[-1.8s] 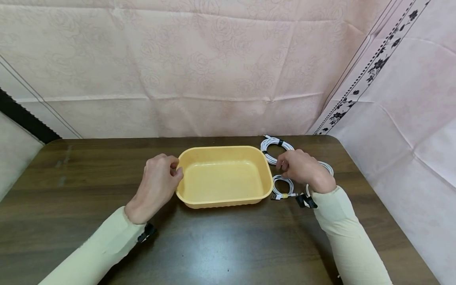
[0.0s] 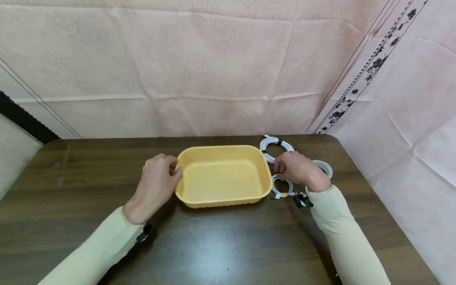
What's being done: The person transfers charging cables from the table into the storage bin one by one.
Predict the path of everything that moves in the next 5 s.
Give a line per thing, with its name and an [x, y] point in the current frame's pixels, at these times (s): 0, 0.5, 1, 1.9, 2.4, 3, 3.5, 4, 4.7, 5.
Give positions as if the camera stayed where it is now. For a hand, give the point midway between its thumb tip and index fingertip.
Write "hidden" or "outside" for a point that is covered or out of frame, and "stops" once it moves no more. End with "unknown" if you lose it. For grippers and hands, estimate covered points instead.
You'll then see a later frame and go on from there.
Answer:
small coiled white cable with yellow tie: [282, 185] [282, 185] [282, 185] [282, 185] [281, 185] [283, 183] [283, 182] [283, 180] [284, 177] [284, 176]
right hand: [277, 175] [277, 175] [278, 176] [279, 176] [279, 175] [281, 175] [281, 174] [281, 172] [283, 169] [283, 168]

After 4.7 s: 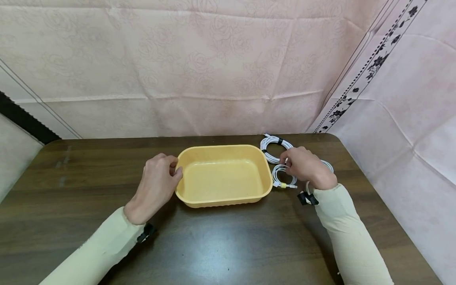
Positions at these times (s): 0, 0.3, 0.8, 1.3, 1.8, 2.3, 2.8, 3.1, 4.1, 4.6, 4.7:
small coiled white cable with yellow tie: [284, 177] [285, 175] [285, 174] [286, 173] [287, 171] [288, 170] [288, 168] [287, 167] [284, 164] [281, 162] [280, 162]
right hand: [283, 168] [284, 167] [284, 166] [285, 164] [286, 163] [288, 162] [289, 161] [289, 158] [286, 155] stops

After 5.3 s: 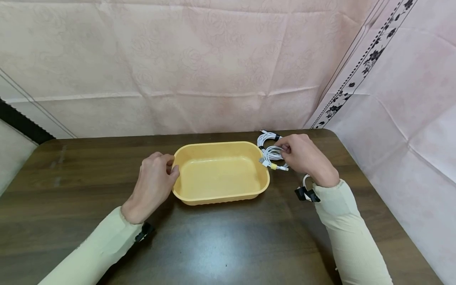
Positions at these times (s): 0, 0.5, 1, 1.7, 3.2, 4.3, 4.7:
small coiled white cable with yellow tie: [274, 158] [270, 157] [269, 156] [265, 155] [260, 154] [254, 158] [251, 160]
right hand: [277, 149] [273, 149] [271, 149] [268, 146] [263, 146] [254, 149] [251, 150]

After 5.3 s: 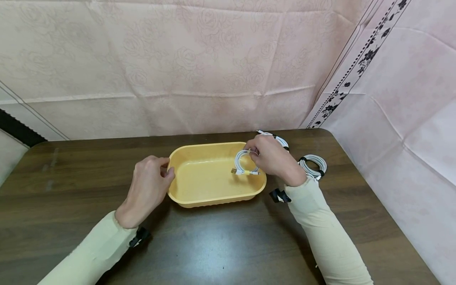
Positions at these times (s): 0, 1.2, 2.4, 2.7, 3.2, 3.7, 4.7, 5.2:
small coiled white cable with yellow tie: [247, 162] [243, 169] [243, 176] [242, 178] [242, 180] stops
right hand: [246, 153] [242, 159] [241, 166] [242, 168] [242, 170] [242, 172] [244, 175] [244, 176]

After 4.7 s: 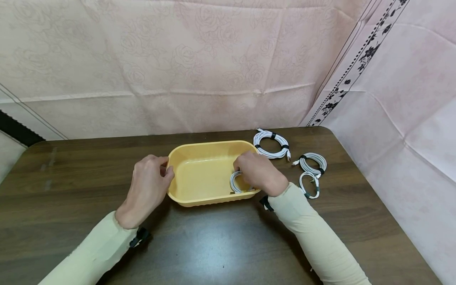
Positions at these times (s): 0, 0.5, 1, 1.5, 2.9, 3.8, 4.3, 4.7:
right hand: [244, 174] [243, 174] [240, 174] [239, 173] [242, 169] [249, 168] [253, 167] [255, 165]

